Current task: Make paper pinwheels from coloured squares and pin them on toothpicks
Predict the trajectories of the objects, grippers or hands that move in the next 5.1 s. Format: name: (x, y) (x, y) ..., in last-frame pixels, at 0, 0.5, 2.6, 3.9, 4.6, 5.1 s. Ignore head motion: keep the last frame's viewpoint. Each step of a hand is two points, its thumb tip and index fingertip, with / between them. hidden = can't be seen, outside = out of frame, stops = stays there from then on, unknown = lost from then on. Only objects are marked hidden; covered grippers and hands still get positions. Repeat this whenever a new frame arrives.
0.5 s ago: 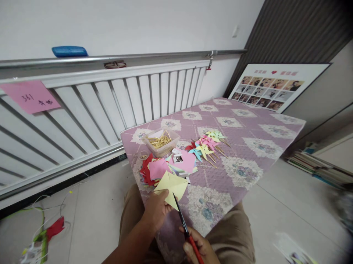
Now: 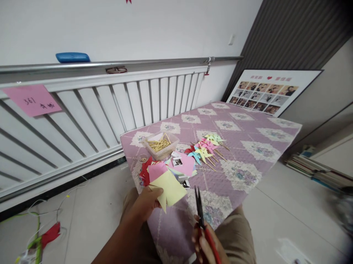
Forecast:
pale yellow paper square: (168, 190) (178, 223) (168, 187) stops
red-handled scissors: (203, 226) (199, 224) hidden (187, 235) stops
left hand: (165, 190)/(166, 193) (173, 219)/(178, 214) (167, 192)/(167, 187) (169, 194)/(169, 190) (169, 195)/(169, 193) (167, 192)/(167, 190)
right hand: (200, 236)/(194, 218) (188, 226)/(182, 211) unknown

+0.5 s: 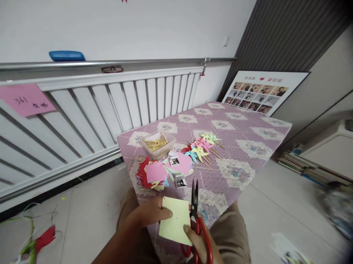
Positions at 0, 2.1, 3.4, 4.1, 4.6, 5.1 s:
pale yellow paper square: (175, 220) (165, 186) (166, 189) (166, 189) (164, 187) (166, 201)
red-handled scissors: (195, 221) hidden (184, 231) (184, 231) (182, 231) (199, 221)
left hand: (170, 217)/(175, 211) (164, 190)/(164, 186) (166, 192)/(166, 188) (166, 193)/(166, 191) (164, 190)/(164, 188) (163, 197)/(164, 195)

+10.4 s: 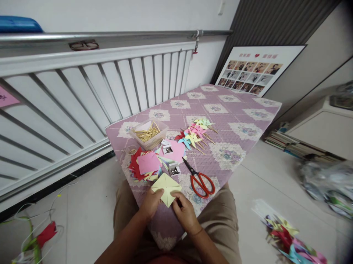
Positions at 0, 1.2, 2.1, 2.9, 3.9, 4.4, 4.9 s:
pale yellow paper square: (167, 188) (166, 188) (167, 188) (176, 191) (182, 186) (182, 186) (172, 181)
right hand: (174, 200)/(170, 196) (173, 192)/(173, 197) (183, 186)/(182, 185) (175, 194)/(172, 188) (182, 187)/(180, 184) (182, 187)/(180, 183) (185, 188)/(185, 187)

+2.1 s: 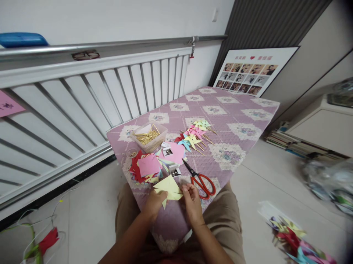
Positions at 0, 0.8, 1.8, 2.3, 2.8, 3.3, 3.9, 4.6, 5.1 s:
pale yellow paper square: (168, 190) (177, 192) (182, 187) (182, 187) (172, 183) (170, 185) (172, 188) stops
left hand: (168, 192)/(169, 193) (172, 195)/(171, 188) (183, 189)/(182, 190) (181, 189)/(182, 189) (173, 183)/(172, 182) (172, 185)/(171, 182) (175, 189)/(173, 190) (175, 190)/(173, 191) (174, 190)/(172, 195)
right hand: (183, 187)/(182, 186) (175, 195)/(173, 190) (182, 188)/(181, 185) (182, 189)/(180, 185) (185, 189)/(186, 188) (176, 199)/(174, 192) (177, 194)/(177, 199) stops

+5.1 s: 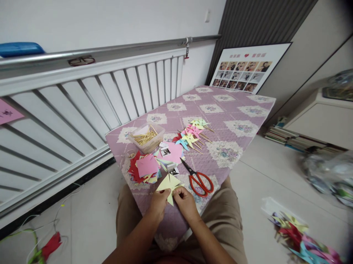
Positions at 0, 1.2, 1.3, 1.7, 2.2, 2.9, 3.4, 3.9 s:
pale yellow paper square: (169, 187) (168, 196) (168, 196) (170, 195) (170, 193) (170, 191) (172, 192) (174, 193)
right hand: (173, 190)/(176, 196) (180, 202)/(176, 202) (180, 202)/(176, 203) (176, 198)/(177, 204) (175, 195)/(176, 200) (175, 193)/(176, 196) (174, 194)/(179, 172) (175, 192)/(180, 173)

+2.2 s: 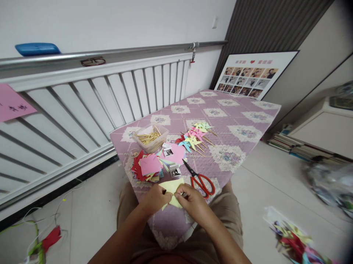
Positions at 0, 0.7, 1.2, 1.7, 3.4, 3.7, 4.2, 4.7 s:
right hand: (177, 194)/(178, 199) (177, 191)/(179, 195) (177, 193)/(182, 172) (177, 191)/(183, 173) (187, 189)/(183, 182) (183, 191)/(178, 190) (177, 188)/(179, 194) (176, 186)/(177, 191)

